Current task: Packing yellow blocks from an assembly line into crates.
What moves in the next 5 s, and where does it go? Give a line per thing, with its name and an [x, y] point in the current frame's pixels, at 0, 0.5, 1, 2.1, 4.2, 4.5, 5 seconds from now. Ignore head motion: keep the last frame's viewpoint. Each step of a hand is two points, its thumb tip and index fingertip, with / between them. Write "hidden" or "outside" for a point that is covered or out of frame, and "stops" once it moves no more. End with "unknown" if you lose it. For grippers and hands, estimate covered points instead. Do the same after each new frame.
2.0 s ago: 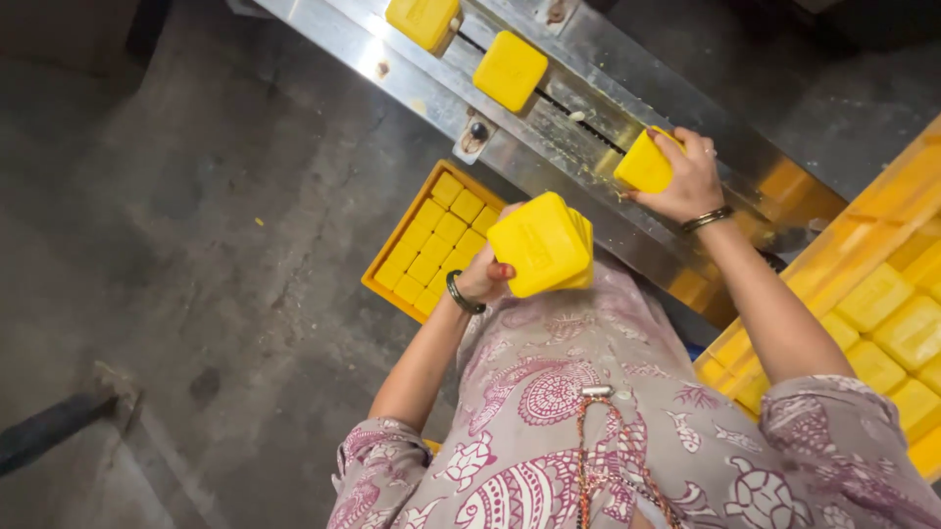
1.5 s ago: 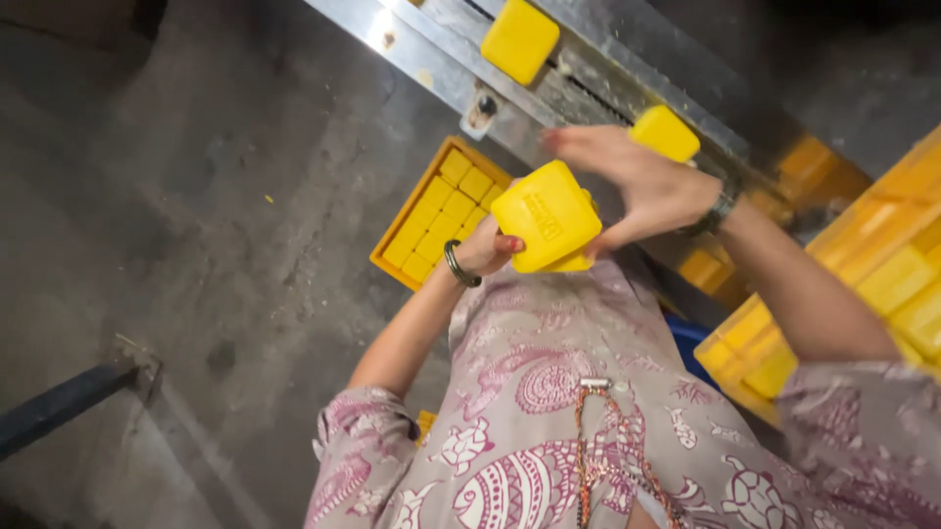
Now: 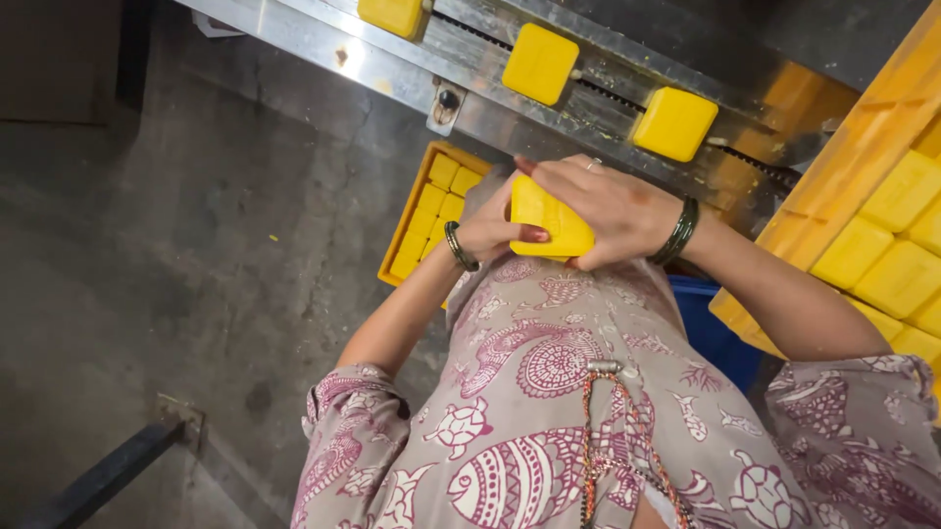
yellow square block: [547, 217] [673, 175] [714, 131] [573, 44] stops
yellow square block: [547, 253] [555, 212] [549, 202] [575, 216] hidden hidden hidden
yellow square block: hidden [566, 247] [577, 234] hidden [508, 168] [510, 164] [646, 116]
left hand: [542, 238]/[548, 174] [526, 188]/[548, 177] [538, 200]/[543, 168] [552, 176]/[572, 174] [528, 129]/[558, 141] [545, 160]/[559, 142] [520, 126]/[530, 125]
right hand: [576, 274]/[530, 176] [640, 232]/[689, 137] [689, 167]/[731, 97] [583, 259]/[583, 164] [606, 13]/outside [518, 217]/[519, 124] [629, 166]/[663, 91]

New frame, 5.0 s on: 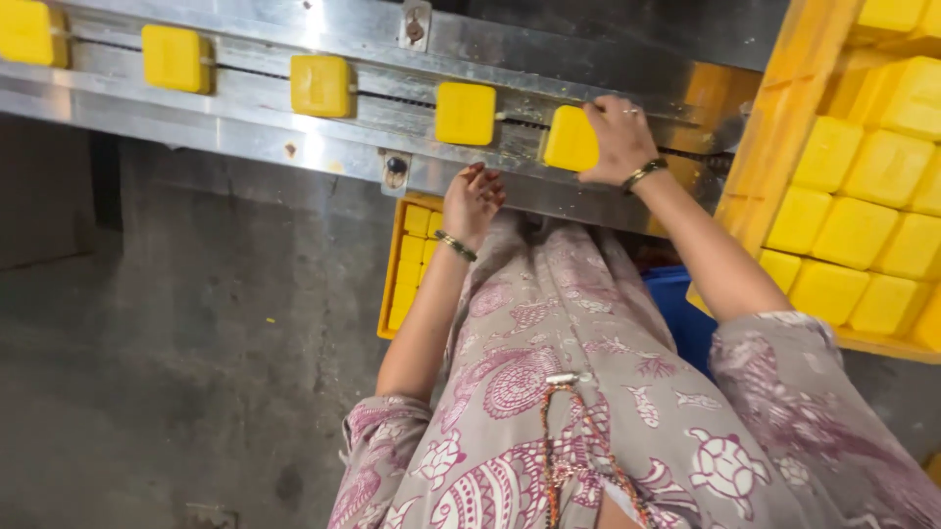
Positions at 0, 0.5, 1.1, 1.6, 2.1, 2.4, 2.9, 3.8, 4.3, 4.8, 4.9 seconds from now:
yellow square block: [572, 140] [498, 111] stops
yellow square block: hidden hidden [805, 107] [626, 196] [584, 169] [611, 123] [590, 130] [491, 115] stops
yellow square block: hidden hidden [793, 140] [593, 210] [510, 220] [504, 238] [537, 210] [568, 206] [580, 227] [586, 164] [593, 148]
left hand: [469, 173]/[479, 169] [502, 173]/[512, 172] [645, 191]/[658, 168] [577, 201]/[594, 145] [483, 217]/[522, 187] [475, 237]/[515, 208] [526, 202]/[523, 188] [557, 216]/[534, 176] [574, 225]/[573, 181] [518, 163]/[528, 154] [502, 172]/[507, 160]
right hand: [579, 182]/[587, 108] [800, 96]/[805, 93] [767, 151]/[798, 78] [634, 248]/[622, 138] [606, 208]/[591, 125] [640, 143]/[595, 101] [607, 174]/[566, 119] [627, 167]/[615, 134] [615, 249]/[562, 188] [587, 206]/[590, 134] [583, 190]/[605, 118]

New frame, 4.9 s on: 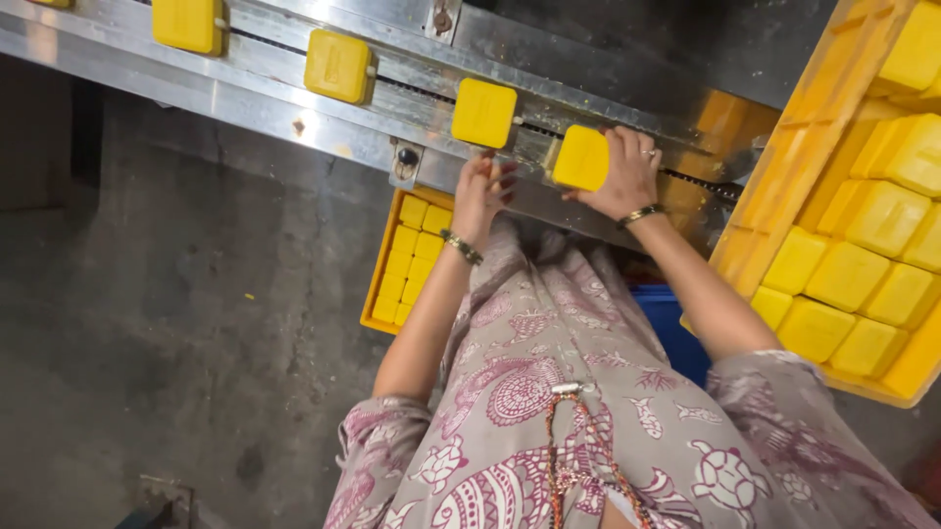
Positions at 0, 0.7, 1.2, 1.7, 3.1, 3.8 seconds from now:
yellow square block: [582, 159] [409, 92] stops
yellow square block: hidden hidden [744, 237] [696, 218] [594, 153] [617, 150]
yellow square block: hidden hidden [739, 265] [641, 256] [502, 211] [506, 223]
left hand: [491, 166]/[499, 155] [520, 198]/[526, 194] [566, 216]/[581, 200] [584, 193]/[623, 188] [489, 205]/[516, 187] [462, 208]/[508, 165]
right hand: [567, 198]/[601, 132] [774, 214]/[776, 213] [727, 267]/[747, 209] [685, 242]/[704, 173] [596, 195]/[615, 120] [668, 158]/[686, 142]

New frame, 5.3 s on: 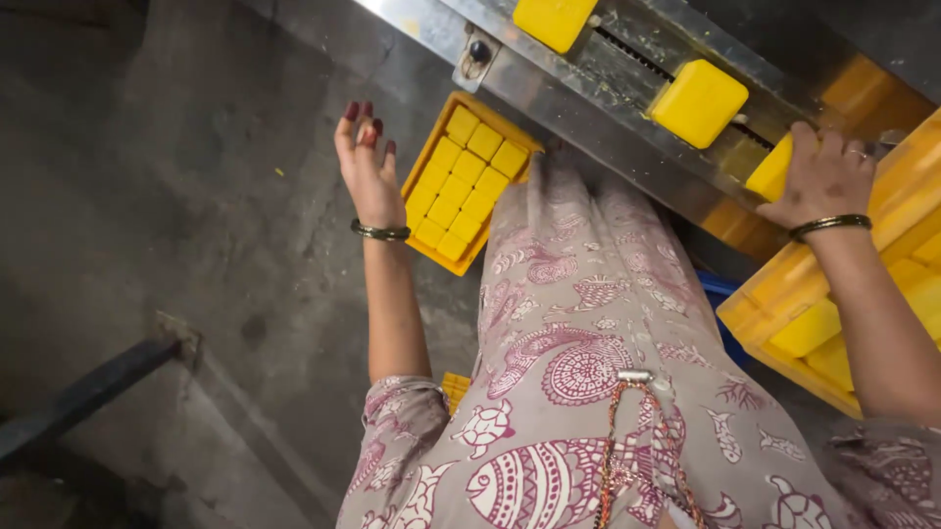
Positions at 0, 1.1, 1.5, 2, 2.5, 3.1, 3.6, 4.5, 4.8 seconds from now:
yellow square block: [773, 169] [741, 35] stops
yellow square block: hidden [806, 306] [810, 303] [895, 288] [812, 245] [716, 205] [775, 139] outside outside
yellow square block: hidden hidden hidden [884, 279] [731, 215] [638, 166] [623, 169] [737, 190] [820, 185]
left hand: [370, 132]/[358, 108] [496, 92]/[501, 64] [502, 97]/[510, 74] [590, 116]/[600, 93] [635, 192]/[674, 197] [592, 162]/[627, 164] [560, 152]/[586, 148] [622, 179]/[646, 148] [607, 159]/[627, 140]
right hand: [759, 207]/[800, 125] [750, 292]/[764, 253] [730, 310]/[765, 255] [808, 312]/[851, 249] [660, 243]/[702, 125] [623, 237]/[667, 152] [713, 178]/[757, 105] [641, 221]/[711, 138] [744, 203]/[778, 135]

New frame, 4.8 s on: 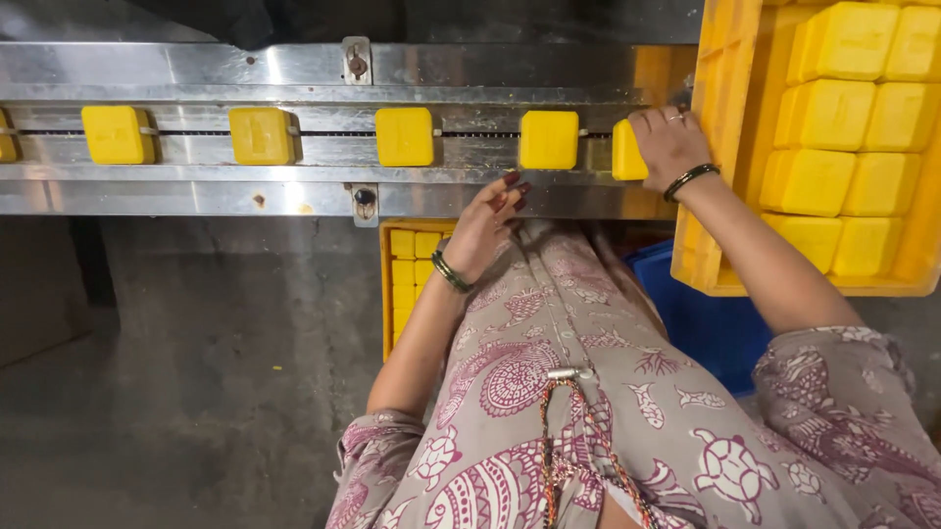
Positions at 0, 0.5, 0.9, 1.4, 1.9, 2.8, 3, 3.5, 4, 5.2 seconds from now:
yellow square block: [629, 150] [226, 162] stops
yellow square block: [801, 242] [801, 242] [801, 242] [774, 224] [810, 230] [512, 200] [528, 198] [577, 115] [364, 165] [364, 165]
left hand: [502, 201]/[514, 178] [489, 206]/[500, 198] [509, 191]/[527, 180] [522, 194]/[540, 182] [525, 204]/[543, 185] [500, 173]/[545, 159] [515, 178]/[546, 174] [490, 190]/[508, 177] [507, 180]/[526, 171] [573, 194]/[590, 171]
right hand: [643, 177]/[632, 115] [685, 126]/[681, 116] [769, 201]/[779, 187] [714, 242]/[796, 175] [797, 238]/[852, 208] [545, 251]/[554, 162] [551, 240]/[556, 157] [612, 148]/[619, 99] [783, 148]/[828, 117] [680, 172]/[764, 124]

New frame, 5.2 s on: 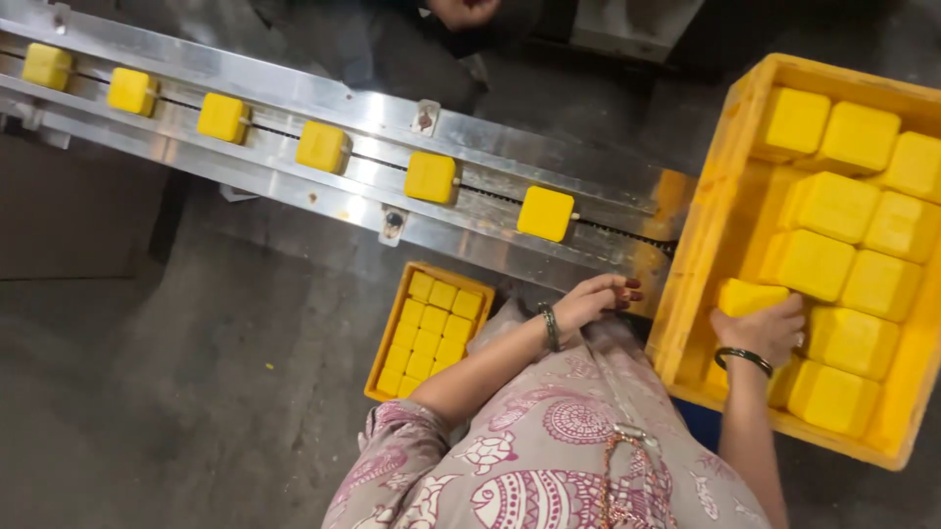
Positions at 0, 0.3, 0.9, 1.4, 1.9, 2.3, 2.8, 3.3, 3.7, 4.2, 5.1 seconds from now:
yellow square block: [753, 301] [767, 310] [676, 294] [612, 310] [629, 272] [611, 235] [629, 219] stops
yellow square block: hidden [737, 299] [589, 278] [574, 275] [550, 272] [522, 297] [554, 280] [601, 280] [648, 263] [610, 231] [610, 231]
yellow square block: hidden hidden [836, 391] [836, 391] [836, 391] [836, 391] [836, 391] [836, 391] [836, 391] [836, 391] [781, 362]
left hand: [613, 299]/[634, 285] [610, 291]/[629, 280] [571, 252]/[618, 262] [569, 282]/[602, 249] [557, 272]/[553, 247] [506, 285]/[525, 280] [528, 260]/[560, 255] [566, 287]/[576, 262] [568, 295]/[580, 283] [563, 290]/[573, 280] [572, 294]/[584, 287]
right hand: [711, 315]/[796, 300] [731, 309]/[807, 303] [607, 317]/[661, 234] [578, 335]/[631, 239] [589, 300]/[620, 243] [596, 266]/[587, 216] [595, 308]/[582, 255] [588, 296]/[624, 241] [651, 292]/[646, 246] [735, 296]/[740, 286] [747, 376]/[770, 346]

